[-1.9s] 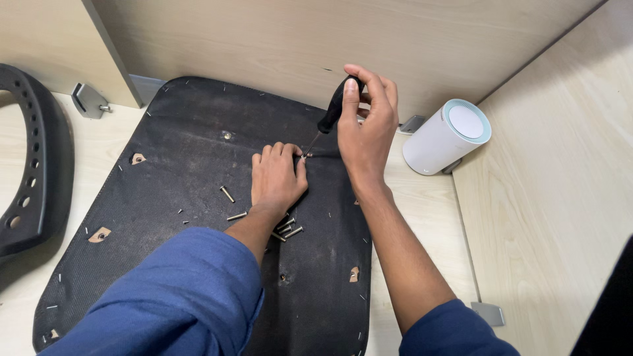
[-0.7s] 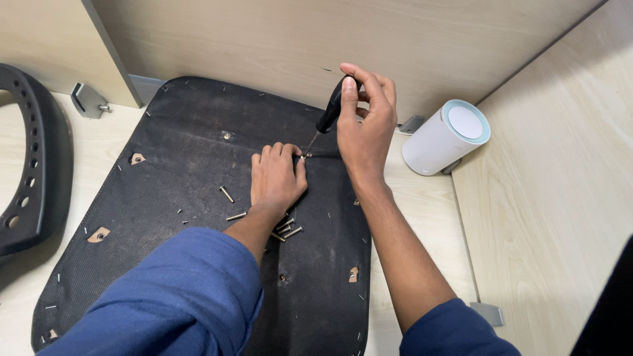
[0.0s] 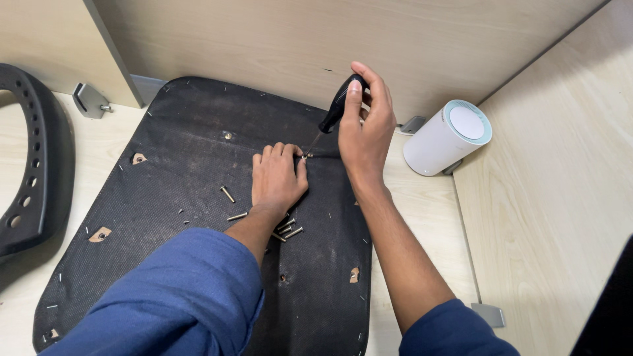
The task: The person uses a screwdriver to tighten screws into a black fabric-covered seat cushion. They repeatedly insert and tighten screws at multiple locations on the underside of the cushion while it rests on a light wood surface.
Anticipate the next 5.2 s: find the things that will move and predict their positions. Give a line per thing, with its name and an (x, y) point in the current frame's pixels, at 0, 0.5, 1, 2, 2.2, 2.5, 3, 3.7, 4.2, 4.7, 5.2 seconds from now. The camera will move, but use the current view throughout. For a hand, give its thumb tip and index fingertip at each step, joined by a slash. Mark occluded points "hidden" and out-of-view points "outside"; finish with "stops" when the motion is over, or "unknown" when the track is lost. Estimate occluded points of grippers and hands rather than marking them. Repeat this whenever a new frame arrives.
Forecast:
right hand: (355, 82)/(353, 65) (348, 87)/(349, 65) (349, 87)/(346, 70) (340, 88)/(344, 73) (353, 89)/(354, 65) (347, 87)/(347, 75) (360, 92)/(354, 75) (357, 89)/(354, 75) (360, 88)/(355, 73) (358, 90)/(359, 69) (350, 88)/(350, 75)

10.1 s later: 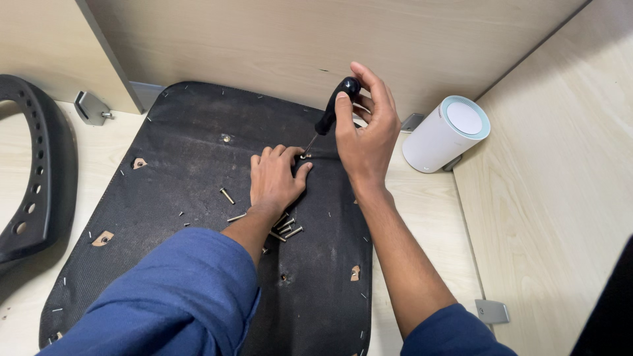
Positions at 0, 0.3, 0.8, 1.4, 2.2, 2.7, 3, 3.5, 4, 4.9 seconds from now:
right hand: (346, 94)/(352, 66) (334, 92)/(339, 77) (344, 89)/(340, 72) (341, 89)/(341, 76) (335, 90)/(337, 76) (335, 91)/(339, 80) (354, 94)/(349, 72) (349, 91)/(347, 70) (337, 94)/(339, 73) (346, 91)/(344, 78)

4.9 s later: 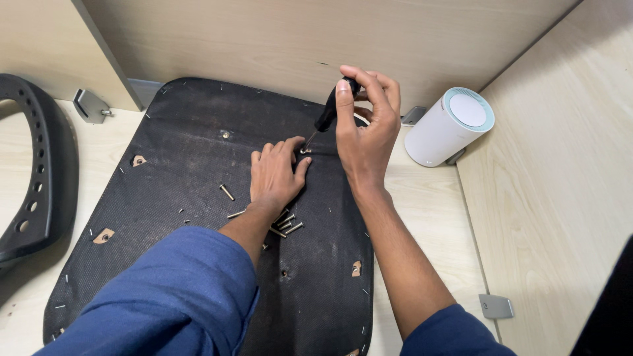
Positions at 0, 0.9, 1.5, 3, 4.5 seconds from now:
right hand: (344, 87)/(342, 73) (351, 86)/(347, 66) (345, 80)/(348, 64) (326, 94)/(330, 73) (332, 92)/(333, 71)

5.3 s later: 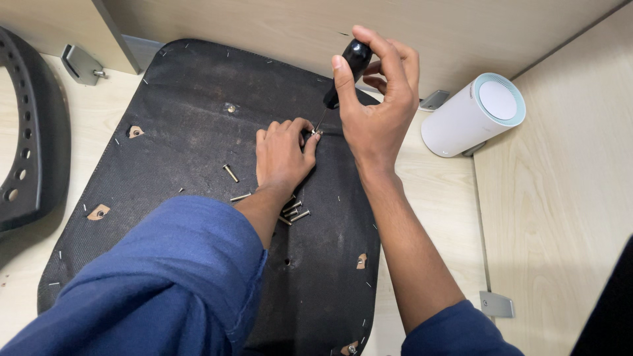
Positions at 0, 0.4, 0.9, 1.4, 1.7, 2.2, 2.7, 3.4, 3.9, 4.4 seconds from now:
black-handled screwdriver: (334, 93) (340, 90) (343, 89) (342, 88) (340, 91) (344, 87) stops
right hand: (338, 65)/(355, 36) (358, 60)/(363, 33) (365, 66)/(372, 33) (361, 64)/(375, 25) (350, 62)/(364, 34) (363, 55)/(367, 28) (364, 61)/(370, 24) (363, 57)/(371, 32) (369, 60)/(377, 27) (369, 61)/(377, 26)

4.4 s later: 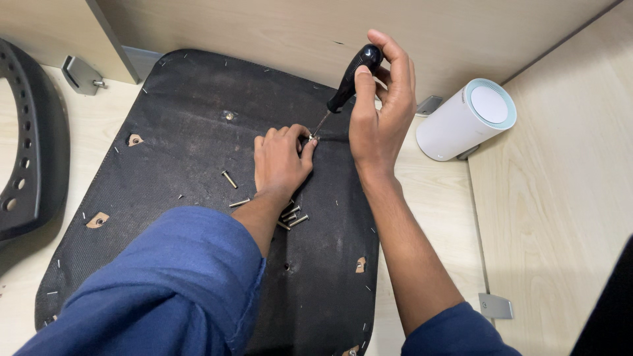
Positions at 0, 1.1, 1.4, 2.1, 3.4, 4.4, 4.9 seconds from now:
right hand: (363, 69)/(370, 36) (362, 66)/(373, 32) (348, 67)/(361, 42) (347, 63)/(354, 42) (360, 65)/(356, 43) (347, 65)/(350, 47) (345, 64)/(351, 44)

